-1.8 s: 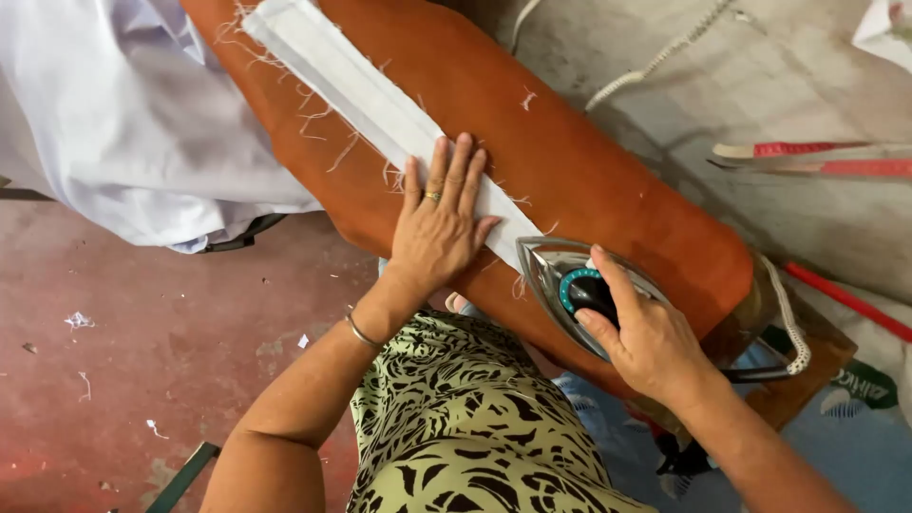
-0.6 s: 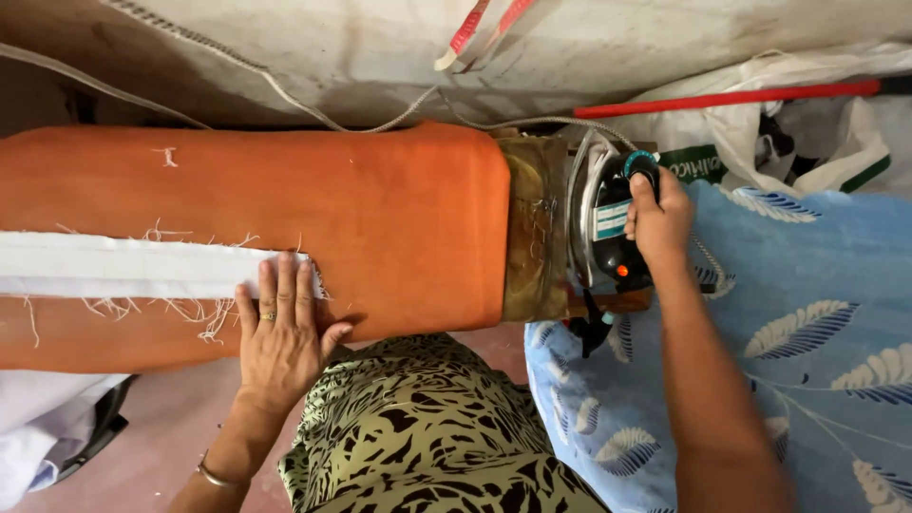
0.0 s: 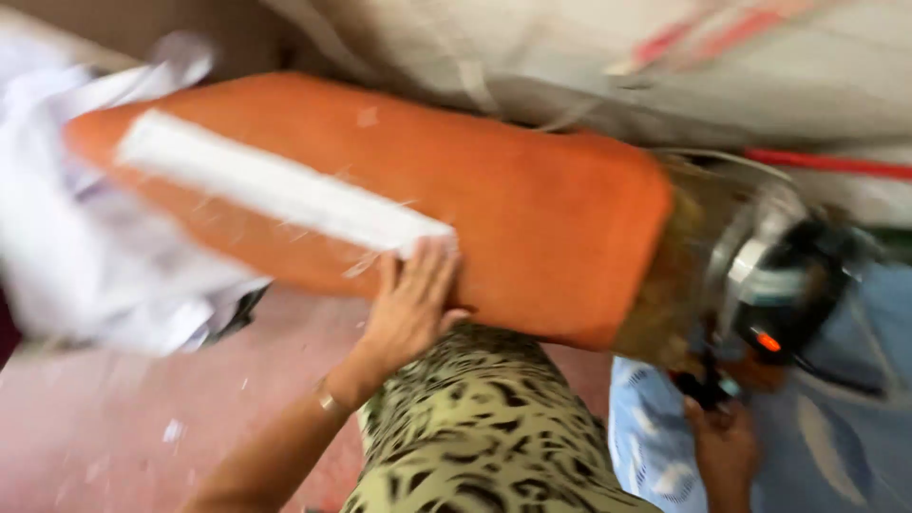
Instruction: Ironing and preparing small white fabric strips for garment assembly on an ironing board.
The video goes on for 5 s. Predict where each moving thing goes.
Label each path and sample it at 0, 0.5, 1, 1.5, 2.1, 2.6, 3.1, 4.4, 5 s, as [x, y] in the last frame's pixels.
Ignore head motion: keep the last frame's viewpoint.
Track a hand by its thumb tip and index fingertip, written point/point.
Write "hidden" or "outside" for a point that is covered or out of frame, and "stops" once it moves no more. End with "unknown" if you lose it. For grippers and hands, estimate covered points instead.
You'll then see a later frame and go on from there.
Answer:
red spray bottle with black nozzle: [701, 392] [556, 390] [454, 352] [450, 341] [454, 333] [445, 328] [383, 303] [229, 264] [472, 333]
left hand: [468, 314]/[454, 253] [568, 412]/[604, 336] [526, 386]/[525, 350] [383, 263]/[398, 243] [402, 254]/[415, 236] [393, 278]/[403, 262] [349, 357]/[353, 384] [314, 333]/[319, 326] [394, 237]/[402, 228]
right hand: [689, 403]/[714, 401] [639, 392]/[643, 386] [485, 330]/[472, 294] [490, 318]/[469, 280] [495, 313]/[473, 281] [486, 305]/[460, 273] [425, 278]/[414, 262] [339, 257]/[319, 224] [491, 330]/[472, 285]

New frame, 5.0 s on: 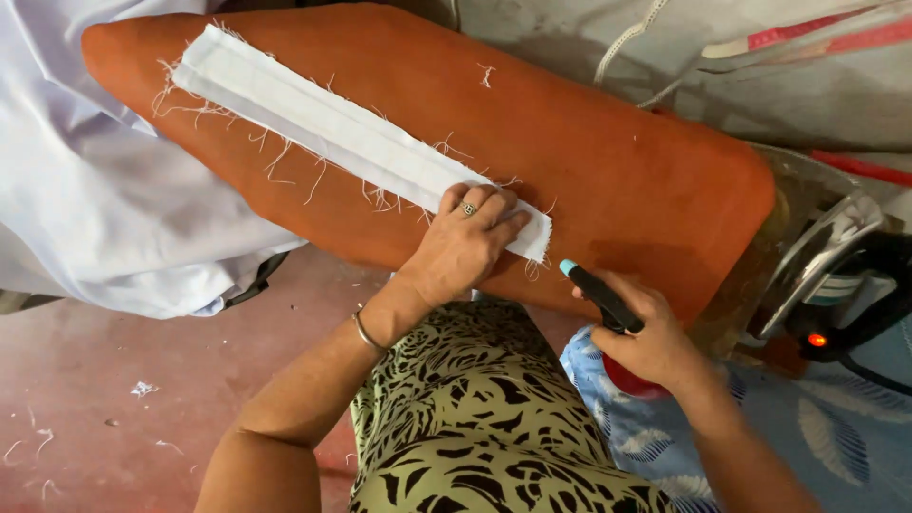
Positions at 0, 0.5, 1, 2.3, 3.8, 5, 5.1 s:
black and chrome clothes iron: [838, 288] [838, 288] [838, 288] [838, 288] [838, 288] [452, 209] [462, 213]
red spray bottle with black nozzle: [621, 339] [621, 326] [620, 324] [608, 329] [690, 347] stops
left hand: [518, 226]/[525, 216] [519, 246]/[520, 230] [517, 244]/[522, 229] [516, 243]/[524, 222] [508, 253]/[508, 215] [439, 458]/[460, 456] [418, 439]/[438, 439]
right hand: [592, 327]/[579, 281] [590, 314]/[576, 267] [590, 310]/[571, 264] [582, 318]/[570, 273] unknown

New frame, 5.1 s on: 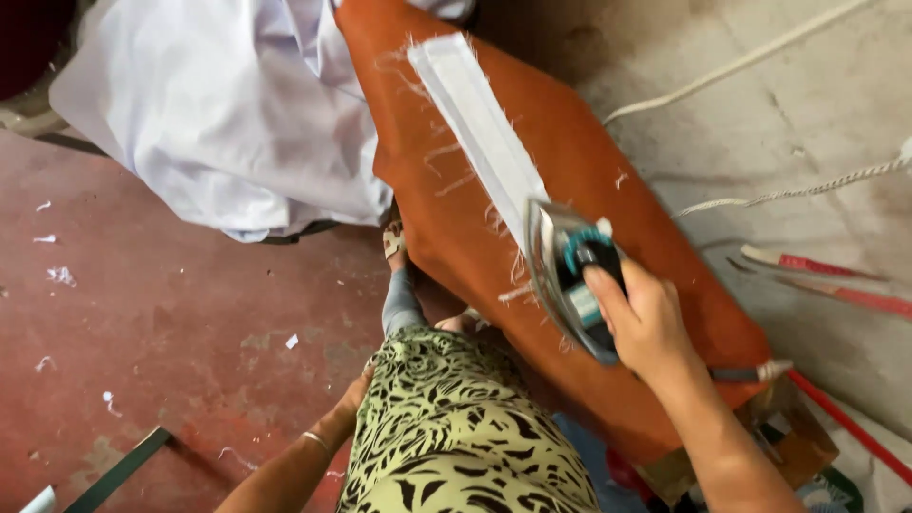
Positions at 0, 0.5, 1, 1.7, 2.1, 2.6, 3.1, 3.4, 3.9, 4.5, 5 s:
black and chrome clothes iron: [577, 279] [541, 234] [502, 147] [499, 133] [580, 272] [620, 368] [648, 428] [632, 386] [622, 405] [629, 418] [621, 415]
left hand: [366, 458]/[377, 468] [357, 381]/[364, 397] unknown
right hand: [590, 268]/[609, 317] [551, 204]/[572, 258] [509, 101]/[531, 163] [501, 78]/[533, 143] [589, 261]/[609, 297] [620, 377]/[637, 402] [640, 454]/[662, 478] [629, 408]/[646, 439] [624, 430]/[636, 453] [640, 455]/[656, 482] [628, 453]/[647, 481]

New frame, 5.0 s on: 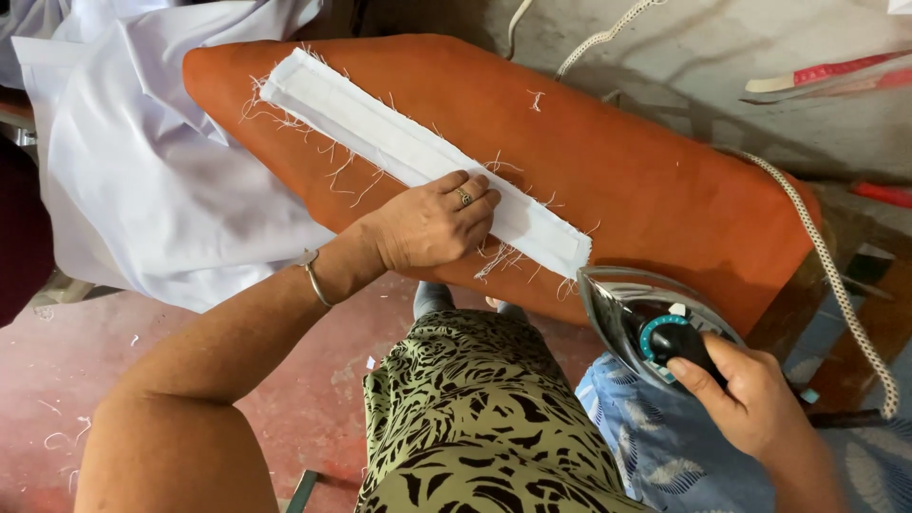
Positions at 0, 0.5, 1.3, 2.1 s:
black and chrome clothes iron: [658, 328] [649, 334] [673, 311] [665, 322]
left hand: [491, 229]/[484, 213] [498, 236]/[489, 218] [536, 254]/[530, 252] [541, 249]/[524, 253]
right hand: [679, 363]/[712, 384] [666, 371]/[680, 382] [696, 344]/[724, 370] [683, 354]/[715, 375]

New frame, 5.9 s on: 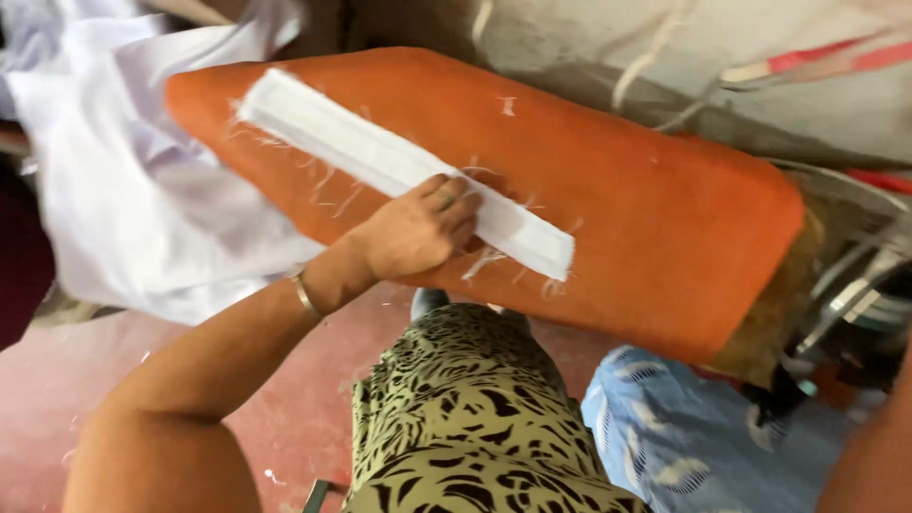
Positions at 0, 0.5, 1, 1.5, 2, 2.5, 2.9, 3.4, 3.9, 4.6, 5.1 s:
left hand: [484, 226]/[470, 224] [486, 213]/[473, 215] [486, 288]/[504, 268] [498, 296]/[507, 286] [537, 265]/[531, 265] [545, 260]/[534, 259] [542, 253]/[532, 253] [537, 245]/[529, 251] [527, 235]/[519, 239] [444, 178]/[424, 184] [446, 187]/[428, 176]
right hand: [817, 273]/[838, 258] [535, 265]/[541, 261] [561, 279]/[563, 264] [586, 298]/[584, 291] [559, 276]/[560, 269] [563, 268]/[562, 264] [570, 263]/[570, 261] [569, 266]/[568, 263] [549, 253]/[551, 247] [553, 249]/[559, 246] [473, 278]/[452, 249]

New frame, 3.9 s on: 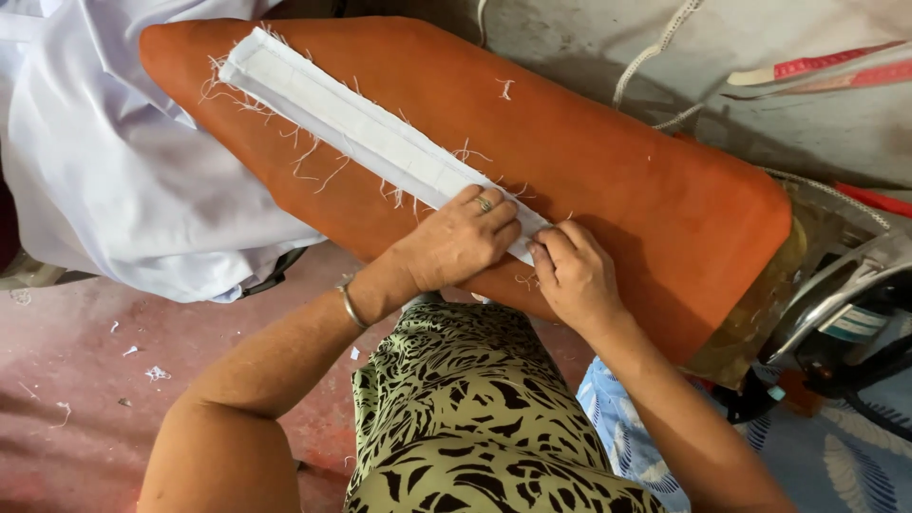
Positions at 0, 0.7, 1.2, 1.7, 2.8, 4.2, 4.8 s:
black and chrome clothes iron: [851, 322] [851, 322] [851, 322] [851, 322] [854, 324] [554, 241] [524, 224]
frayed white fabric strip: [386, 144] [393, 151] [401, 154] [405, 146] [388, 141] stops
left hand: [514, 224]/[505, 228] [432, 158]/[412, 164] [435, 169]/[417, 156] [458, 229]/[461, 204] [521, 274]/[520, 199] [456, 205]/[463, 155] [431, 154]/[414, 147]
right hand: [535, 245]/[538, 239] [539, 241]/[545, 239] [456, 264]/[437, 233] [458, 256]/[465, 200] outside/[903, 324] [572, 264]/[615, 266] [552, 251]/[587, 255]

